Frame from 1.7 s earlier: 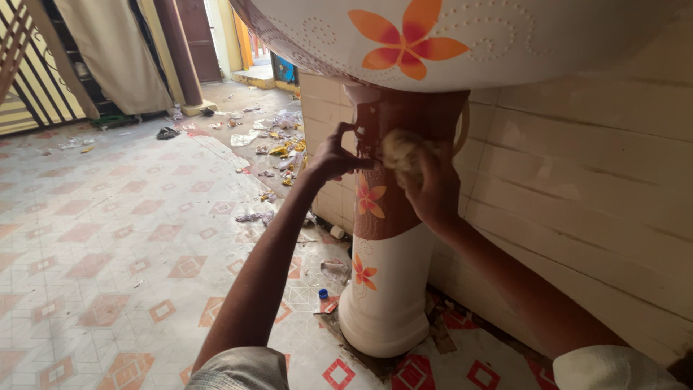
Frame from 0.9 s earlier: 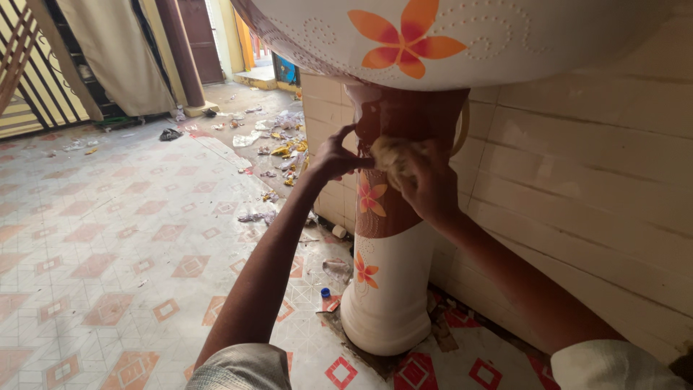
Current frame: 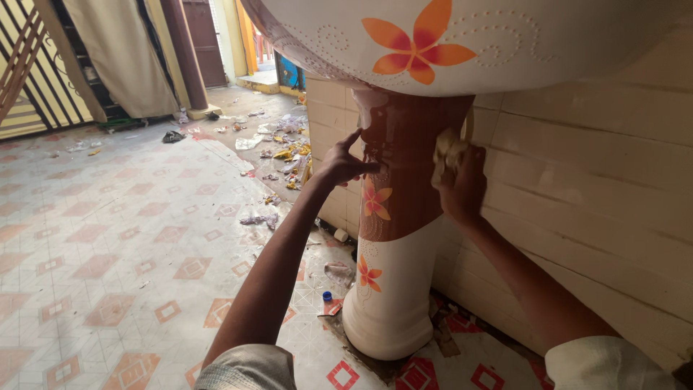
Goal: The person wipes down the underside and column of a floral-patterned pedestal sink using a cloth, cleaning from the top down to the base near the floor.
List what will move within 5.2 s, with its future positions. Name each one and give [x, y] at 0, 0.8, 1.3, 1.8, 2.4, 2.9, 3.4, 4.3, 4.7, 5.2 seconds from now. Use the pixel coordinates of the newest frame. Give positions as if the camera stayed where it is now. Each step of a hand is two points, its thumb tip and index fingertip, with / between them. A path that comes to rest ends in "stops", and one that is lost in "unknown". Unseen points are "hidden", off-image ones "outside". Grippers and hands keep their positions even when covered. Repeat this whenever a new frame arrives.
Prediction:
beige cleaning cloth: [448, 154] [426, 144] [428, 146] [418, 165] [435, 174] [380, 189] [408, 187] [441, 188] [371, 205] [428, 206]
left hand: [379, 172]/[358, 127] [382, 172]/[358, 127] [381, 174]/[358, 128] [381, 174]/[357, 127] [381, 172]/[359, 126] [380, 174]/[358, 127] [382, 173]/[359, 128] [395, 214]/[361, 199] [397, 246]/[363, 216] [394, 239]/[363, 210]
right hand: [449, 167]/[458, 151] [428, 164]/[440, 145] [427, 156]/[444, 140] [427, 170]/[430, 154] [439, 184]/[441, 166] [380, 203]/[378, 192] [418, 200]/[419, 174] [444, 196]/[449, 178] [371, 210]/[372, 198] [422, 213]/[440, 200]

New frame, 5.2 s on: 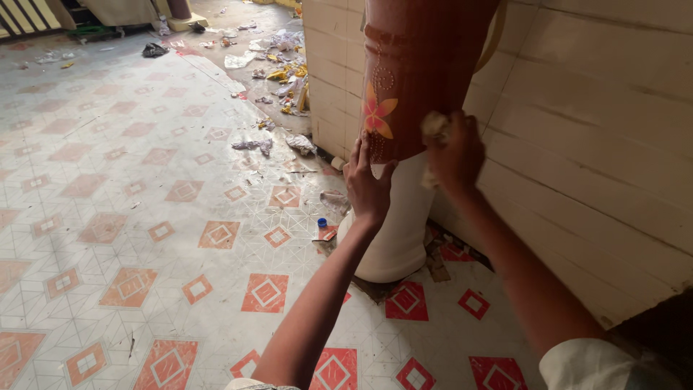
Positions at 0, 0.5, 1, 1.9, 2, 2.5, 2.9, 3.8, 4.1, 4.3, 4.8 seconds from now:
beige cleaning cloth: [435, 130] [434, 133] [429, 146] [447, 153] [446, 151] [400, 150] [446, 142] [391, 151] [408, 153] [407, 156] [391, 173]
left hand: [395, 163]/[364, 130] [394, 161]/[365, 132] [380, 161]/[361, 134] [379, 174]/[359, 136] [375, 177]/[362, 136] [375, 175]/[357, 143] [365, 185]/[357, 142] [361, 181]/[359, 174] [364, 166]/[362, 162] stops
right hand: [427, 137]/[448, 123] [435, 141]/[445, 125] [405, 156]/[441, 138] [443, 158]/[446, 156] [436, 159]/[445, 155] [387, 162]/[417, 149] [441, 150]/[442, 148] [364, 145]/[409, 154] [394, 158]/[419, 149] [398, 156]/[433, 146] [419, 148]/[435, 146]

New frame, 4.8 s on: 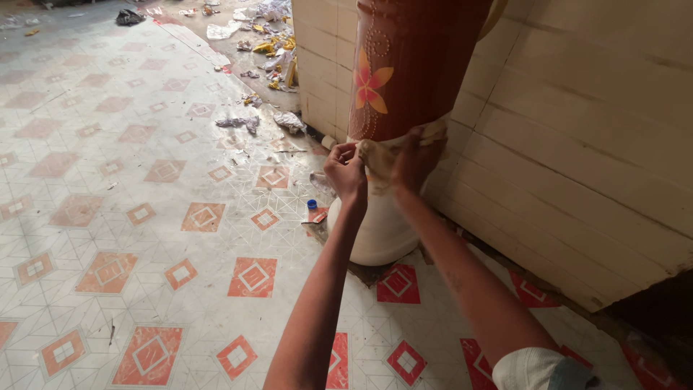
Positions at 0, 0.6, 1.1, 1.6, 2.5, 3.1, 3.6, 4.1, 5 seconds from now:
beige cleaning cloth: [388, 154] [392, 144] [405, 146] [391, 191] [384, 273] [390, 216] [413, 138] [359, 223] [386, 199]
left hand: [362, 143]/[359, 144] [354, 154]/[355, 151] [377, 163]/[380, 150] [379, 209]/[383, 197] [372, 275]/[371, 265] [374, 223]/[374, 214] [363, 204]/[359, 194] [366, 245]/[349, 229] [367, 245]/[347, 236]
right hand: [419, 127]/[435, 125] [369, 146]/[434, 127] [388, 143]/[441, 129] [411, 184]/[392, 184] [390, 273]/[389, 260] [383, 226]/[395, 210] [403, 159]/[416, 136] [367, 237]/[362, 228] [398, 204]/[392, 201]

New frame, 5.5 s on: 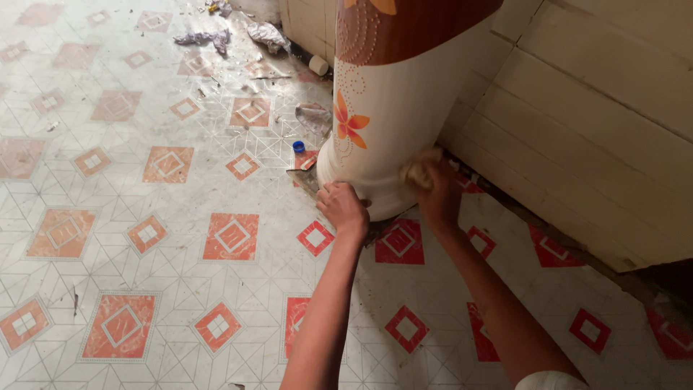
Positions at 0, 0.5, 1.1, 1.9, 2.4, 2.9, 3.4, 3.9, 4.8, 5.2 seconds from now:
beige cleaning cloth: [418, 170] [498, 34] [420, 181] [416, 168] [407, 190] [387, 205] [420, 221] [383, 223] [378, 232] [374, 236]
left hand: [367, 202]/[338, 188] [366, 201]/[344, 190] [367, 201]/[344, 189] [366, 200]/[338, 184] [368, 201]/[339, 186] [361, 200]/[342, 188] [391, 231]/[386, 229] [371, 222]/[376, 224] [366, 235]/[363, 231] [365, 237]/[366, 232]
right hand: [408, 177]/[419, 162] [486, 37]/[512, 9] [415, 179]/[427, 166] [402, 173]/[426, 157] [398, 189]/[410, 185] [377, 199]/[389, 195] [430, 215]/[421, 210] [379, 250]/[381, 229] [401, 229]/[397, 227] [384, 242]/[372, 230]

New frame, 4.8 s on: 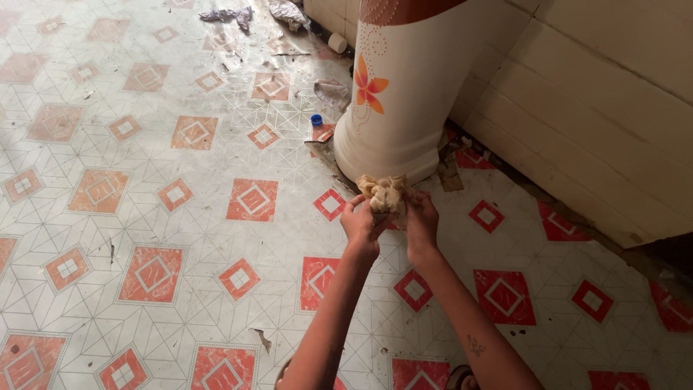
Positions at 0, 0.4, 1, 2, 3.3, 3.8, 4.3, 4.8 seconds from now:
beige cleaning cloth: [384, 195] [380, 198] [419, 178] [338, 183] [392, 172] [380, 175] [354, 164] [341, 106]
left hand: [372, 198]/[370, 195] [372, 200]/[373, 197] [374, 188]/[365, 185] [322, 190]/[317, 188] [351, 190]/[341, 150] [377, 198]/[368, 165] [348, 171]/[348, 155] [332, 112]/[338, 100]
right hand: [406, 191]/[402, 191] [389, 201]/[378, 192] [418, 179]/[425, 173] [340, 187]/[346, 180] [386, 165]/[401, 164] [383, 176]/[380, 173] [363, 181]/[363, 159] [351, 179]/[347, 164]

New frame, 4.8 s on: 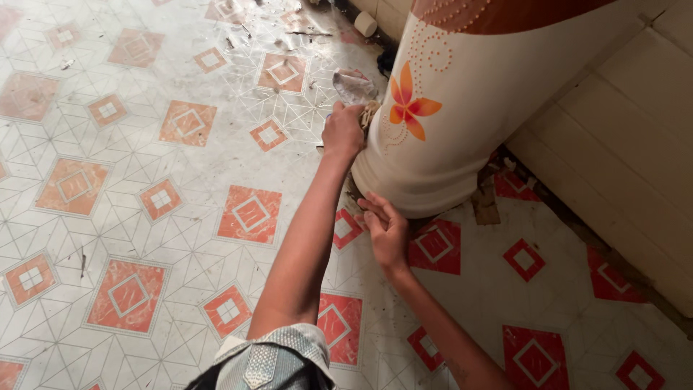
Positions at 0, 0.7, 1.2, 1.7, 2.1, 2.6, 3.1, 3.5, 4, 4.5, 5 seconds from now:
beige cleaning cloth: [367, 117] [370, 162] [402, 186] [383, 159] [403, 146] [427, 70] outside outside outside hidden hidden
left hand: [355, 123]/[364, 109] [364, 168]/[361, 154] [395, 193]/[390, 174] [375, 163]/[371, 150] [397, 154]/[381, 134] [426, 87]/[415, 60] outside outside outside unknown
right hand: [370, 212]/[367, 193] [390, 236]/[393, 218] [408, 247]/[415, 230] [430, 257]/[431, 239] [427, 260]/[428, 241] [446, 224]/[449, 207] unknown

